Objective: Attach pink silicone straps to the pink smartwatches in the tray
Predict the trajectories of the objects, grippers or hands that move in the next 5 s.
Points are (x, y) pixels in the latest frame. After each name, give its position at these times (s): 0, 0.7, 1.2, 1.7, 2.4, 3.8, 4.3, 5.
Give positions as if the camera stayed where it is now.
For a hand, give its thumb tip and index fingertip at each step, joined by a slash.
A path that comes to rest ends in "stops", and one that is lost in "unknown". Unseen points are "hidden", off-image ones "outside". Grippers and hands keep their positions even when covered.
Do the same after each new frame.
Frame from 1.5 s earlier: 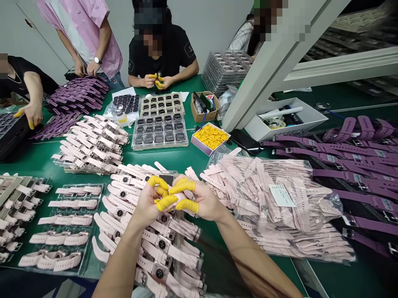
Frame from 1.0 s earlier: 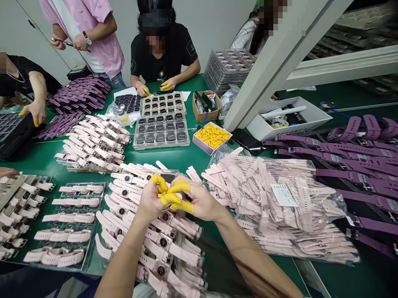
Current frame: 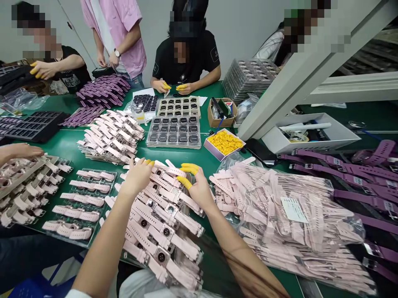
pink smartwatch with straps: hidden (168, 180) (165, 180) (166, 183) (171, 193) (185, 184) (185, 185) (171, 181)
left hand: (142, 172)/(154, 167) (131, 175)/(146, 178) (134, 177)/(144, 183) (145, 187)/(154, 195) (135, 189)/(132, 190) (174, 185)/(182, 173) (177, 184)/(186, 171) (162, 171)/(169, 166)
right hand: (178, 176)/(179, 172) (181, 177)/(182, 167) (178, 194)/(176, 178) (179, 193)/(178, 182) (191, 202)/(183, 190) (183, 183)/(182, 176) (181, 182)/(182, 176) (176, 187)/(174, 179)

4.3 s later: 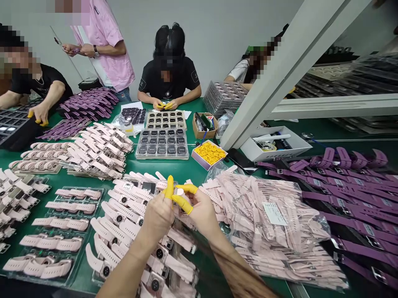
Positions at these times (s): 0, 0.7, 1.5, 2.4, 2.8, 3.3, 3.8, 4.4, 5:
pink smartwatch with straps: (177, 199) (162, 195) (153, 193) (154, 194) (154, 195) (170, 202) stops
left hand: (168, 198)/(177, 184) (153, 186)/(160, 180) (140, 181)/(146, 180) (137, 181)/(140, 179) (140, 182)/(146, 180) (168, 202)/(173, 187) (171, 208)/(170, 183) (167, 197)/(166, 184) (165, 194)/(164, 184)
right hand: (172, 196)/(174, 190) (168, 202)/(166, 194) (168, 207)/(164, 203) (169, 207)/(173, 196) (168, 209)/(166, 203) (173, 202)/(171, 199) (180, 203)/(175, 191) (175, 209)/(170, 201) (174, 208)/(171, 203)

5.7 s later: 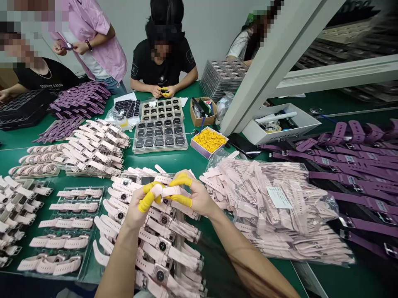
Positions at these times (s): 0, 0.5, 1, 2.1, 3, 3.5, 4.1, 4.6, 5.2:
pink smartwatch with straps: (165, 192) (173, 195) (173, 195) (170, 208) (169, 202) (162, 200) (156, 183) (155, 182) hidden
left hand: (153, 191)/(158, 204) (168, 192)/(167, 200) (166, 191)/(166, 200) (175, 202)/(160, 197) (164, 191)/(158, 190) (171, 199)/(166, 190) (143, 173)/(142, 175) (128, 175)/(133, 172) (87, 189)/(99, 185)
right hand: (172, 199)/(170, 188) (173, 204)/(169, 190) (172, 202)/(169, 190) (172, 217)/(165, 205) (169, 212)/(166, 198) (169, 204)/(165, 194) (177, 189)/(174, 175) (180, 187)/(174, 176) (177, 191)/(171, 183)

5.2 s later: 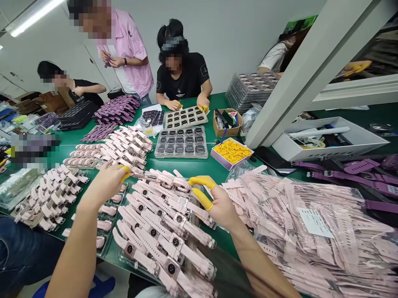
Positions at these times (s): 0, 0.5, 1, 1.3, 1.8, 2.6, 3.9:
pink smartwatch with straps: (155, 180) (161, 201) (165, 206) (195, 201) (190, 192) (185, 193) (171, 193)
left hand: (119, 178)/(128, 177) (143, 202)/(145, 204) (131, 188)/(131, 182) (191, 187)/(195, 191) (182, 195)/(190, 181) (176, 195)/(186, 181) (152, 180)/(158, 179)
right hand: (194, 190)/(189, 182) (179, 214)/(175, 216) (193, 238)/(187, 224) (200, 205)/(199, 204) (192, 192)/(186, 182) (188, 195)/(187, 186) (184, 201)/(183, 193)

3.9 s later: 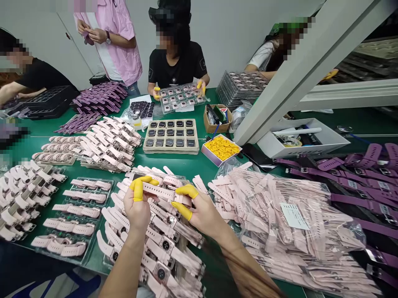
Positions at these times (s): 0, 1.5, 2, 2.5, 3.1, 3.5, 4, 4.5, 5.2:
pink smartwatch with straps: (161, 194) (182, 199) (172, 198) (169, 199) (179, 203) (179, 199) (179, 199) (180, 200) (178, 209)
left hand: (140, 182)/(147, 179) (178, 207)/(177, 184) (162, 198)/(159, 182) (149, 199)/(164, 207) (172, 199)/(173, 205) (175, 194)/(176, 201) (171, 194)/(172, 203) (173, 194)/(173, 200) (178, 206)/(166, 198)
right hand: (175, 202)/(175, 194) (192, 196)/(190, 188) (178, 203)/(174, 196) (177, 204)/(175, 194) (180, 211)/(176, 197) (177, 206)/(174, 194) (181, 205)/(180, 196) (181, 206)/(178, 196) (185, 214)/(174, 204)

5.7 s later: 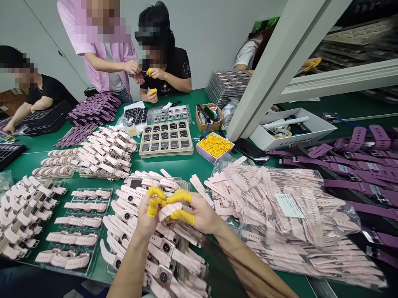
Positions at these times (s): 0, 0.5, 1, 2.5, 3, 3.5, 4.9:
pink smartwatch with straps: (169, 212) (164, 201) (161, 196) hidden hidden hidden hidden
pink smartwatch with straps: hidden hidden hidden (169, 196) (166, 206) (155, 206) (177, 191)
left hand: (158, 201)/(162, 199) (145, 194)/(143, 188) (135, 176)/(136, 178) (150, 181)/(148, 179) (154, 218)/(167, 230) (121, 196)/(136, 203) (170, 196)/(177, 180)
right hand: (174, 215)/(167, 205) (177, 202)/(172, 187) (185, 213)/(195, 214) (191, 215)/(191, 215) (180, 202)/(177, 199) unknown

